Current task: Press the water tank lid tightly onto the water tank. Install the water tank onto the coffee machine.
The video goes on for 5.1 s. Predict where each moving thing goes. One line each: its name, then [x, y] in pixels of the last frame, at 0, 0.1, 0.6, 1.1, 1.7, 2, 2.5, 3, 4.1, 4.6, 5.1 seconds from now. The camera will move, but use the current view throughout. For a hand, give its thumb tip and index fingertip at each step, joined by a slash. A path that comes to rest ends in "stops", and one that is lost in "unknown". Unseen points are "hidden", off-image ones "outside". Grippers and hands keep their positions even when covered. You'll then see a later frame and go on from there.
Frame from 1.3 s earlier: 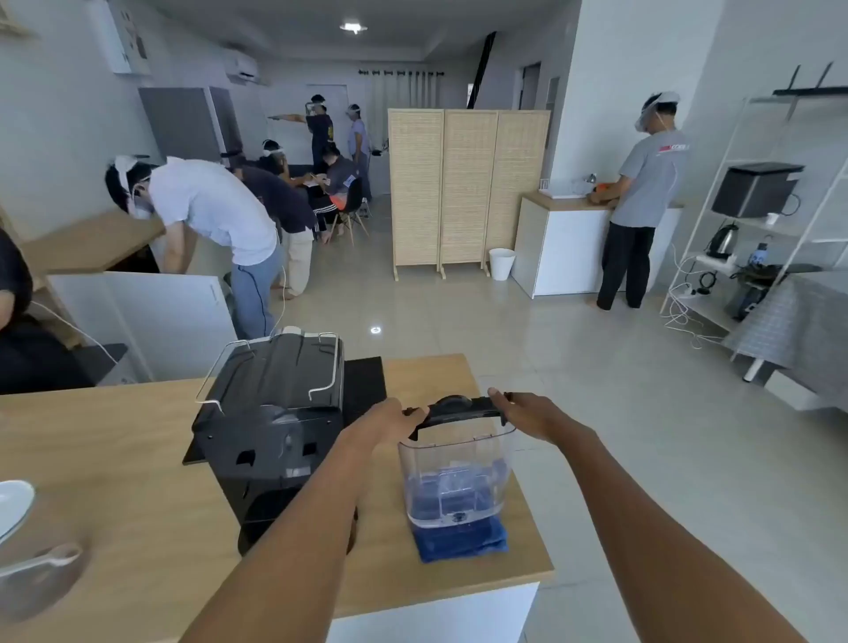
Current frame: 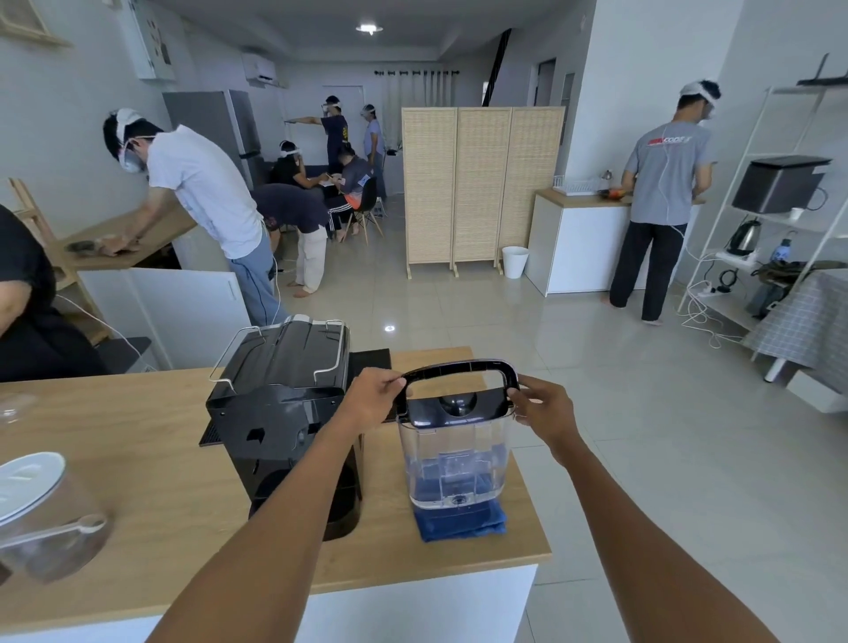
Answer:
clear plastic water tank: [457, 464] [457, 464] [457, 464] [457, 464] [457, 464] [457, 464] [457, 464] [457, 464] [456, 461] [449, 449] [354, 456]
black water tank lid: [457, 402] [455, 402] [458, 402] [461, 414] [459, 413] [455, 409] [455, 410] [453, 411] [458, 410] [453, 394] [364, 387]
left hand: [399, 380]/[403, 401] [402, 376]/[401, 402] [421, 379]/[428, 375] [447, 430]/[431, 392] [421, 394]/[427, 375] [414, 388]/[419, 378] [433, 396]/[432, 384] [427, 394]/[432, 393] [445, 456]/[421, 389] [426, 442]/[405, 374] [322, 446]/[281, 372]
right hand: [513, 392]/[511, 376] [512, 394]/[509, 379] [506, 366]/[493, 378] [479, 409]/[493, 376] [483, 392]/[488, 363] [485, 384]/[483, 368] [476, 385]/[469, 375] [465, 401]/[467, 387] [474, 442]/[486, 383] [467, 428]/[484, 367] [379, 431]/[401, 356]

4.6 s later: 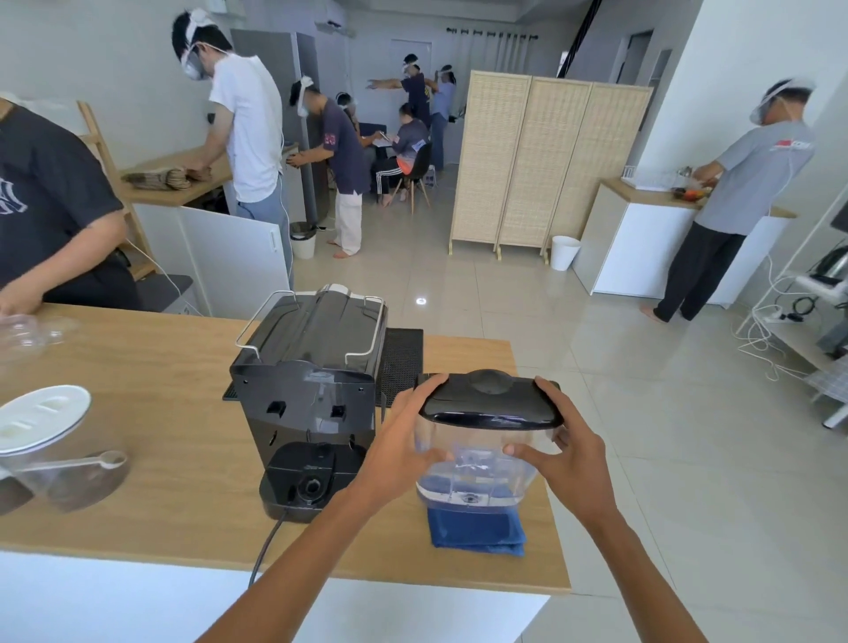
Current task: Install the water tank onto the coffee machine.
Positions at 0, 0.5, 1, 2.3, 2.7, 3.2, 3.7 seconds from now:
clear plastic water tank: [480, 465] [380, 461] [292, 453] [288, 449] [288, 454] [287, 456] [323, 466]
black water tank lid: [490, 400] [397, 380] [324, 385] [324, 397] [323, 403] [324, 398] [340, 398]
left hand: [456, 453]/[445, 375] [344, 444]/[311, 357] [257, 433]/[215, 354] [257, 425]/[220, 356] [257, 429]/[224, 364] [258, 431]/[222, 369] [238, 510]/[239, 469]
right hand: [505, 448]/[535, 381] [409, 439]/[446, 358] [310, 432]/[355, 356] [306, 433]/[358, 369] [310, 440]/[363, 376] [302, 434]/[364, 375] [346, 518]/[396, 488]

